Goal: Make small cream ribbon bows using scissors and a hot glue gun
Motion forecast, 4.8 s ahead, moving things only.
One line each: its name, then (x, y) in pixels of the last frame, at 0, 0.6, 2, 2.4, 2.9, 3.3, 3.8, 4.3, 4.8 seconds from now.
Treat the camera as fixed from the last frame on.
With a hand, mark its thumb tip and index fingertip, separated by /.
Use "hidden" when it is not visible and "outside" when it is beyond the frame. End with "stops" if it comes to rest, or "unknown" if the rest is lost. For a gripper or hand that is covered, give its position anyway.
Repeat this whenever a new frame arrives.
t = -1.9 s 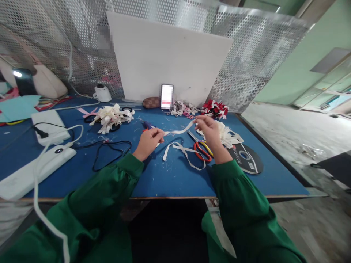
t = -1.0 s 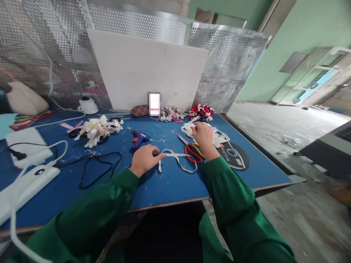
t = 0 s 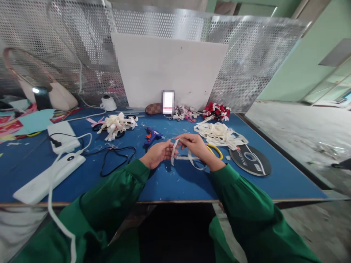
cream ribbon strip: (181, 147) (180, 144) (179, 138) (184, 141) (171, 147) (174, 144) (166, 134) (166, 139) (171, 146)
left hand: (174, 138)/(177, 149) (176, 144)/(177, 145) (176, 145)/(178, 145) (179, 152)/(179, 156) (175, 143)/(176, 147) (177, 148)/(179, 150) (167, 136)/(164, 122) (169, 139)/(164, 122) (177, 153)/(176, 132)
right hand: (179, 139)/(175, 141) (181, 137)/(178, 137) (192, 134)/(192, 116) (195, 130)/(202, 113) (175, 146)/(170, 142) (182, 137)/(182, 138) (176, 142)/(175, 138) (173, 147)/(171, 148) (175, 148)/(175, 150)

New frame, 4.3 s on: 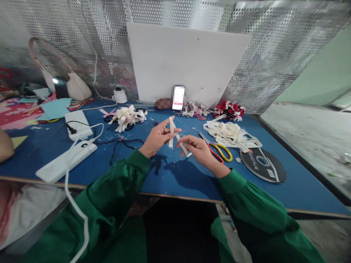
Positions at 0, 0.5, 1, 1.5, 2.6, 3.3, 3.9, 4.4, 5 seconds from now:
cream ribbon strip: (175, 134) (180, 142) (188, 150) (184, 145) (174, 132) (181, 142) (181, 143) (182, 141) (186, 151)
left hand: (178, 135)/(174, 116) (185, 149)/(185, 128) (186, 165)/(196, 149) (186, 156)/(193, 137) (179, 136)/(175, 118) (184, 151)/(186, 132) (186, 150)/(188, 135) (186, 147)/(187, 134) (189, 160)/(195, 148)
right hand: (182, 143)/(179, 143) (184, 144)/(184, 146) (191, 135)/(192, 138) (189, 138)/(190, 139) (180, 147)/(180, 148) (183, 141)/(186, 146) (182, 142)/(183, 147) (193, 136)/(188, 135) (189, 139)/(188, 141)

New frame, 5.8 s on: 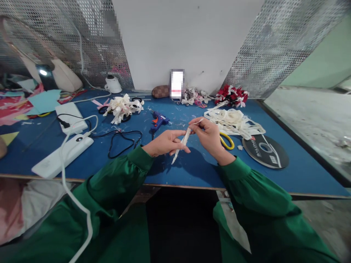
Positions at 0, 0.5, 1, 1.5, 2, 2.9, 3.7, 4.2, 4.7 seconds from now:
cream ribbon strip: (185, 140) (178, 146) (176, 148) (178, 144) (180, 133) (181, 131) (180, 135) (180, 137) (179, 138)
left hand: (189, 148)/(193, 133) (192, 148)/(193, 141) (183, 149)/(191, 141) (189, 144)/(192, 135) (186, 136)/(187, 121) (186, 134)/(186, 120) (186, 139)/(188, 127) (186, 136)/(188, 125) (190, 139)/(189, 126)
right hand: (190, 125)/(190, 126) (181, 137)/(181, 140) (181, 145)/(185, 147) (182, 136)/(182, 139) (190, 128)/(191, 123) (186, 130)/(189, 134) (183, 134)/(180, 136) (184, 134)/(177, 135) (183, 134)/(180, 139)

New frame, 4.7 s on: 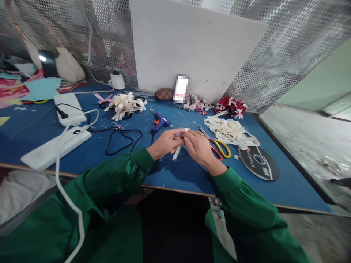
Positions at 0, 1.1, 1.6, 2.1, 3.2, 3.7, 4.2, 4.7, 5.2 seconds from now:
cream ribbon strip: (180, 142) (183, 136) (182, 138) (184, 143) (188, 137) (188, 138) (187, 135) (189, 136) (191, 136)
left hand: (191, 143)/(191, 130) (187, 138)/(187, 125) (186, 140)/(187, 129) (189, 147)/(195, 139) (184, 126)/(191, 137) (187, 134)/(190, 134) (185, 133)/(187, 133) (184, 127)/(180, 139) (187, 134)/(181, 142)
right hand: (185, 138)/(181, 143) (190, 131)/(192, 139) (189, 135)/(191, 145) (190, 135)/(193, 146) (190, 131)/(194, 138) (193, 132)/(197, 136) (190, 130)/(193, 137) (193, 132)/(198, 137) (194, 130)/(199, 136)

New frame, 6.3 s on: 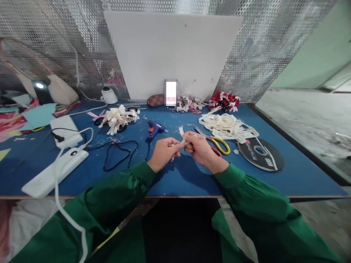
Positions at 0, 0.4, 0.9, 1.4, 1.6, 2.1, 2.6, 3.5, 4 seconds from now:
cream ribbon strip: (183, 142) (182, 142) (175, 140) (178, 142) stops
left hand: (186, 144)/(181, 147) (184, 148)/(181, 152) (177, 140)/(175, 144) (180, 145)/(178, 149) (180, 147)/(179, 152) (177, 144)/(178, 147) stops
right hand: (182, 135)/(189, 141) (181, 136)/(187, 141) (175, 147)/(180, 147) (178, 143)/(183, 145) (179, 143)/(181, 144) (176, 140)/(185, 138) (177, 139)/(181, 142) (179, 141)/(180, 144) (181, 145)/(175, 144)

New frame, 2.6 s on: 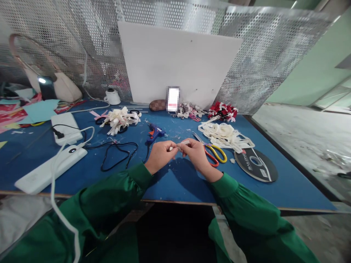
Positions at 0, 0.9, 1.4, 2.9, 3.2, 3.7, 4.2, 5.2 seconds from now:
left hand: (177, 149)/(178, 152) (177, 149)/(178, 152) (177, 147)/(177, 150) (179, 146)/(177, 147) (179, 144)/(179, 144) (180, 147)/(177, 149) (184, 146)/(178, 150) (176, 144)/(172, 148)
right hand: (176, 144)/(181, 147) (179, 146)/(180, 149) (180, 150)/(175, 148) (180, 148)/(184, 151) (181, 144)/(189, 148) (180, 144)/(186, 147) (180, 145)/(186, 148) (182, 143)/(183, 146)

